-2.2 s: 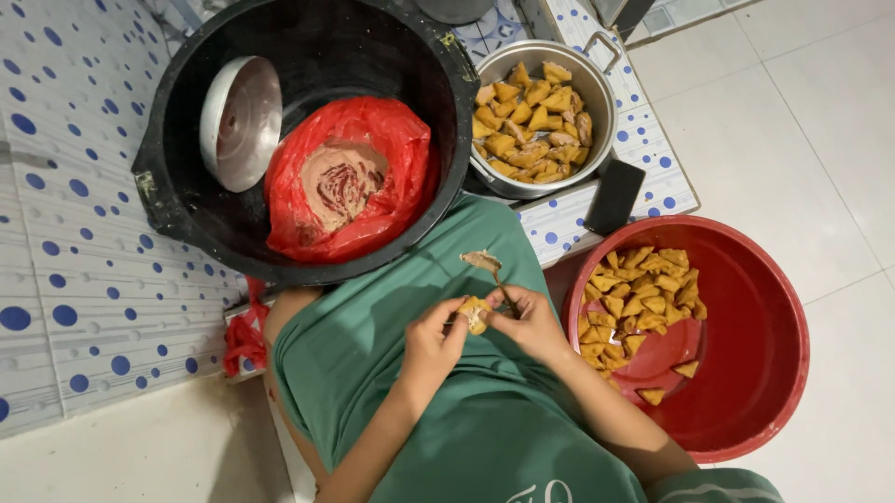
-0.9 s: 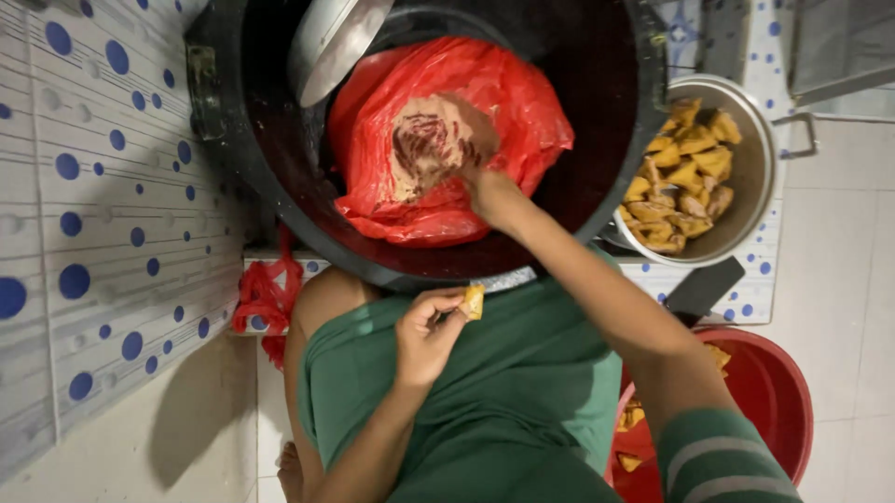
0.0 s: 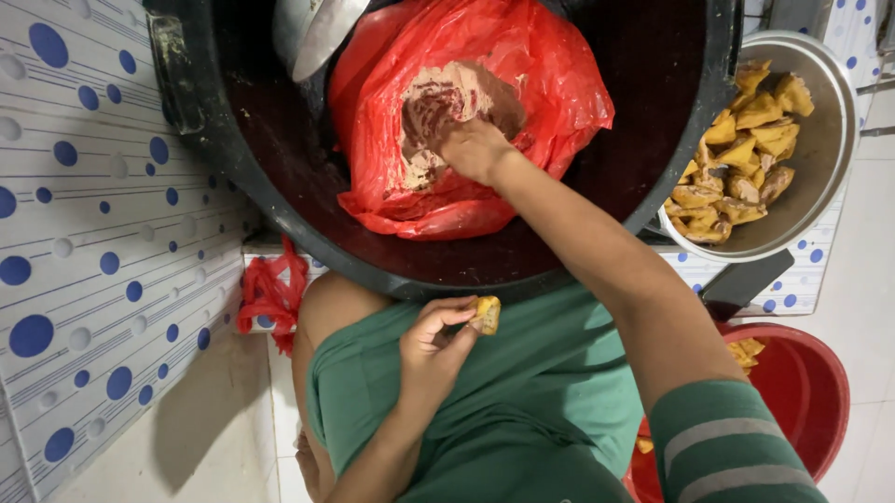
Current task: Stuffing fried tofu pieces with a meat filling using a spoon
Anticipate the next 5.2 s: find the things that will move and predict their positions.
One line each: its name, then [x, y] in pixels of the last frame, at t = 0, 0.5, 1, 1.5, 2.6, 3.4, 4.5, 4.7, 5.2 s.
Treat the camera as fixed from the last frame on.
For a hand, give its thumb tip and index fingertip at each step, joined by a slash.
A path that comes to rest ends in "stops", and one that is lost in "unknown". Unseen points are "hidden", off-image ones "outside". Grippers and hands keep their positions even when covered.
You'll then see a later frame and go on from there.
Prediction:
gold metal spoon: [439, 131] [512, 182] [549, 343] [572, 402] [614, 490] [654, 426] [796, 220] [796, 171] [840, 352]
fried tofu piece: [487, 314] [464, 303] [508, 351] [536, 405] [555, 415] [552, 429] [753, 252] [754, 185] hidden
left hand: [481, 324]/[475, 314] [455, 315]/[451, 305] [493, 350]/[490, 348] [507, 405]/[509, 401] [533, 417]/[526, 400] [544, 425]/[551, 404] [578, 374]/[586, 365] [578, 363]/[584, 352] [567, 367]/[575, 353]
right hand: [461, 150]/[462, 165] [554, 199]/[528, 192] [582, 374]/[564, 356] [619, 435]/[592, 415] outside/[617, 495] [682, 464]/[661, 435] [759, 262]/[768, 246] [758, 197]/[772, 177] [787, 350]/[797, 339]

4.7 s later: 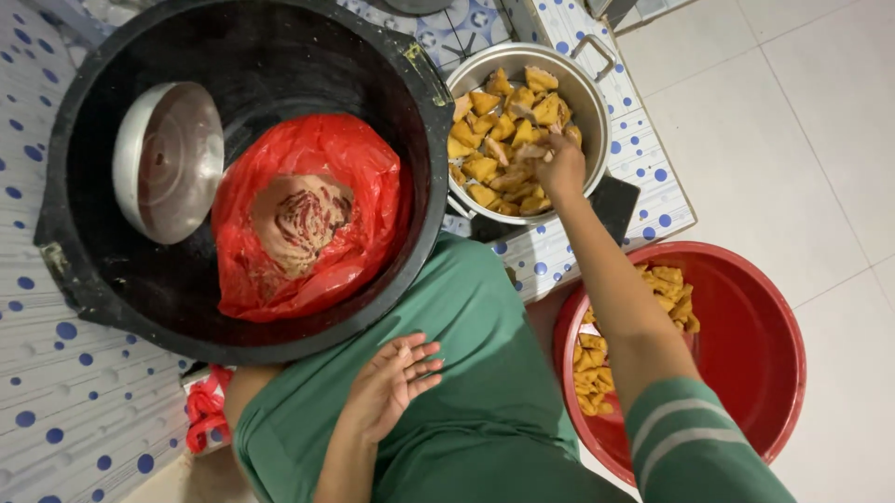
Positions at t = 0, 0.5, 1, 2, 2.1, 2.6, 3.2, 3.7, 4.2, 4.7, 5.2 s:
gold metal spoon: [551, 129] [662, 244] [623, 315] [534, 353] [518, 339] [435, 341] [423, 314] [436, 354] [436, 376] [444, 385] [471, 375]
fried tofu piece: hidden hidden hidden [504, 407] [484, 399] [409, 370] [396, 359] [398, 376] [407, 380] [412, 383] [354, 390]
left hand: [407, 348]/[423, 339] [408, 356]/[423, 343] [420, 381]/[432, 367] [499, 415]/[497, 374] [476, 403]/[476, 374] [404, 368]/[391, 356] [386, 363]/[380, 354] [392, 380]/[389, 372] [398, 385]/[398, 381] [393, 390]/[400, 378] [345, 400]/[345, 394]
right hand: [540, 159]/[540, 141] [623, 263]/[629, 250] [587, 325]/[603, 316] [516, 405]/[508, 383] [494, 393]/[497, 368] [433, 405]/[426, 375] [406, 358]/[403, 344] [430, 372]/[416, 350] [456, 391]/[438, 377] [475, 403]/[450, 394] [491, 391]/[476, 388]

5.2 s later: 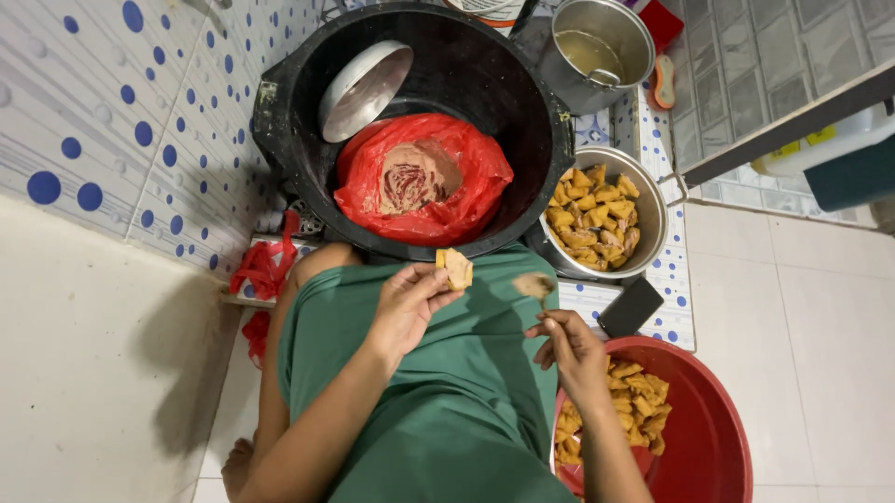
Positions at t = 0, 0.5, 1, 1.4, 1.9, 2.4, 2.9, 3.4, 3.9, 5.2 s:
gold metal spoon: [541, 305] [506, 320] [510, 316] [528, 291] [515, 291] [624, 184] [645, 221] [618, 423] [575, 412] [548, 323]
fried tofu piece: [454, 270] [476, 298] [473, 300] [472, 337] [488, 327] [610, 196] hidden hidden hidden hidden
left hand: [445, 272]/[444, 271] [466, 305]/[456, 293] [462, 302]/[460, 285] [464, 332]/[470, 320] [474, 321]/[478, 322] [468, 281]/[477, 288] [464, 276]/[472, 280] [465, 293]/[475, 294] [461, 305]/[471, 305] [504, 330]/[501, 312]
right hand: [550, 322]/[540, 316] [523, 335]/[514, 331] [527, 332]/[516, 331] [543, 310]/[535, 303] [497, 330]/[502, 303] [615, 196]/[620, 199] [620, 228]/[631, 228] [587, 420]/[598, 417] [551, 401]/[561, 404] [503, 328]/[517, 319]

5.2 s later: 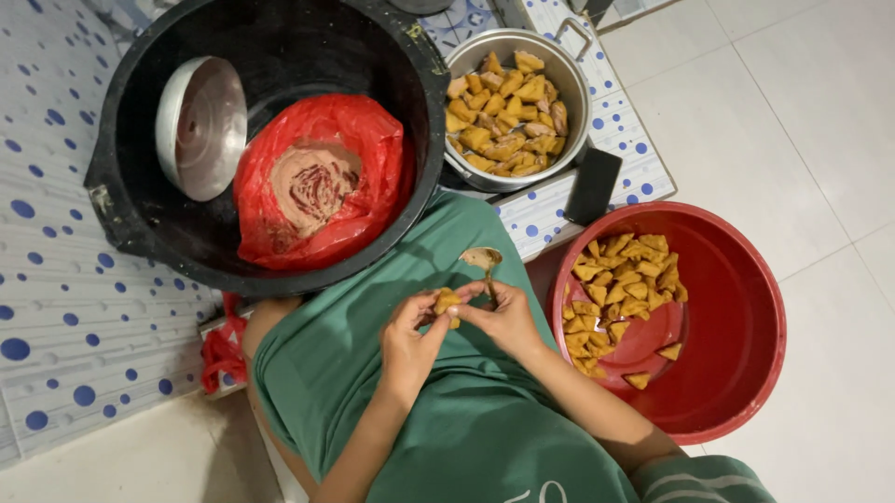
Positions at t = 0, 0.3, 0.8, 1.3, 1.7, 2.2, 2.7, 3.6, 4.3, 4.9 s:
gold metal spoon: [489, 279] [470, 282] [442, 273] [364, 244] [320, 181] [319, 189] [315, 186] [332, 219] [360, 242] [360, 236]
fried tofu piece: [447, 305] [438, 303] [418, 294] [365, 275] [319, 268] [326, 269] [321, 269] [312, 244] [342, 255] [327, 250]
left hand: [449, 312]/[438, 296] [429, 307]/[429, 292] [406, 298]/[404, 289] [361, 281]/[356, 280] [316, 274]/[307, 271] [323, 274]/[316, 272] [319, 275]/[312, 273] [301, 251]/[305, 251] [324, 260]/[328, 260] [317, 259]/[316, 255]
right hand: [447, 311]/[458, 293] [443, 306]/[448, 297] [433, 298]/[426, 287] [376, 265]/[367, 269] [338, 189]/[335, 187] [334, 199]/[344, 204] [336, 188]/[349, 196] [373, 214]/[342, 212] [402, 246]/[372, 238] [382, 244]/[366, 234]

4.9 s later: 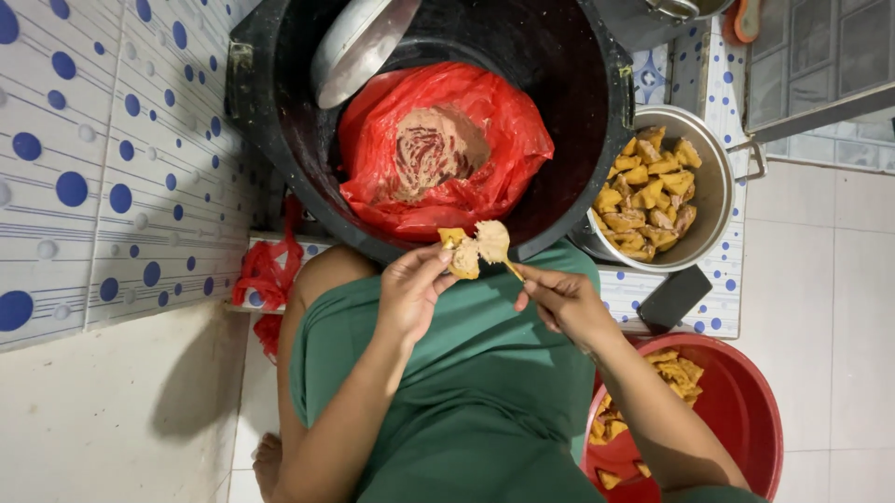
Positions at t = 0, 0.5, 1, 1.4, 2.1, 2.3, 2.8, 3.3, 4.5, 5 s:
gold metal spoon: [509, 264] [503, 267] [500, 277] [527, 257] [500, 278] [511, 269] [509, 263] [506, 263] [533, 266] [527, 267]
fried tofu piece: [460, 254] [470, 261] [464, 255] [468, 259] [466, 258] [464, 255] [469, 255] [477, 261] [482, 280] [493, 294]
left hand: [447, 257]/[445, 252] [463, 267]/[457, 259] [456, 258]/[452, 252] [458, 261]/[455, 257] [460, 260]/[457, 255] [457, 261]/[453, 254] [463, 262]/[458, 253] [467, 270]/[462, 259] [472, 276]/[472, 269] [483, 292]/[485, 284]
right hand: [530, 286]/[515, 264] [525, 292]/[502, 272] [526, 301]/[504, 281] [543, 282]/[529, 261] [521, 307]/[501, 283] [545, 306]/[519, 279] [538, 306]/[519, 269] [534, 302]/[512, 271] [561, 298]/[538, 274] [559, 302]/[539, 302]

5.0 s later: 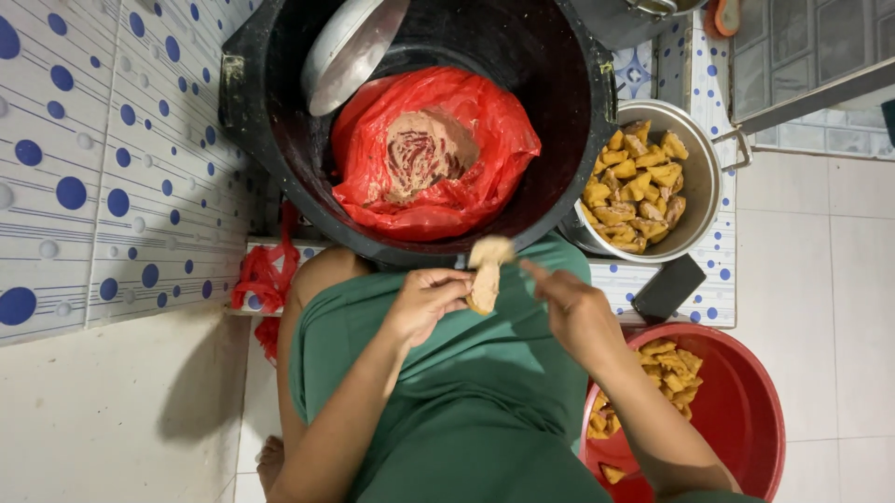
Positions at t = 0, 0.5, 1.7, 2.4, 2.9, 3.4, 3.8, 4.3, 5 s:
gold metal spoon: [513, 258] [533, 278] [612, 263] [626, 216] [666, 387] [621, 388] [724, 416] [595, 363] [588, 350]
fried tofu piece: [484, 288] [509, 323] [584, 292] [622, 234] hidden hidden hidden hidden hidden
fried tofu piece: hidden hidden hidden hidden hidden hidden [680, 385] [566, 376] [541, 367]
left hand: [473, 286]/[475, 279] [497, 313]/[499, 307] [564, 317]/[557, 266] [516, 281]/[515, 252] [523, 306]/[516, 280] [526, 333]/[520, 306] [523, 341]/[522, 313] [580, 392]/[579, 358] [530, 365]/[542, 346]
right hand: [546, 292]/[526, 292] [526, 331]/[519, 293] [588, 306]/[593, 277] [620, 240]/[643, 211] [636, 393]/[635, 384] [609, 402]/[613, 389] [686, 396]/[693, 410] [574, 366]/[574, 359] [547, 371]/[554, 361]

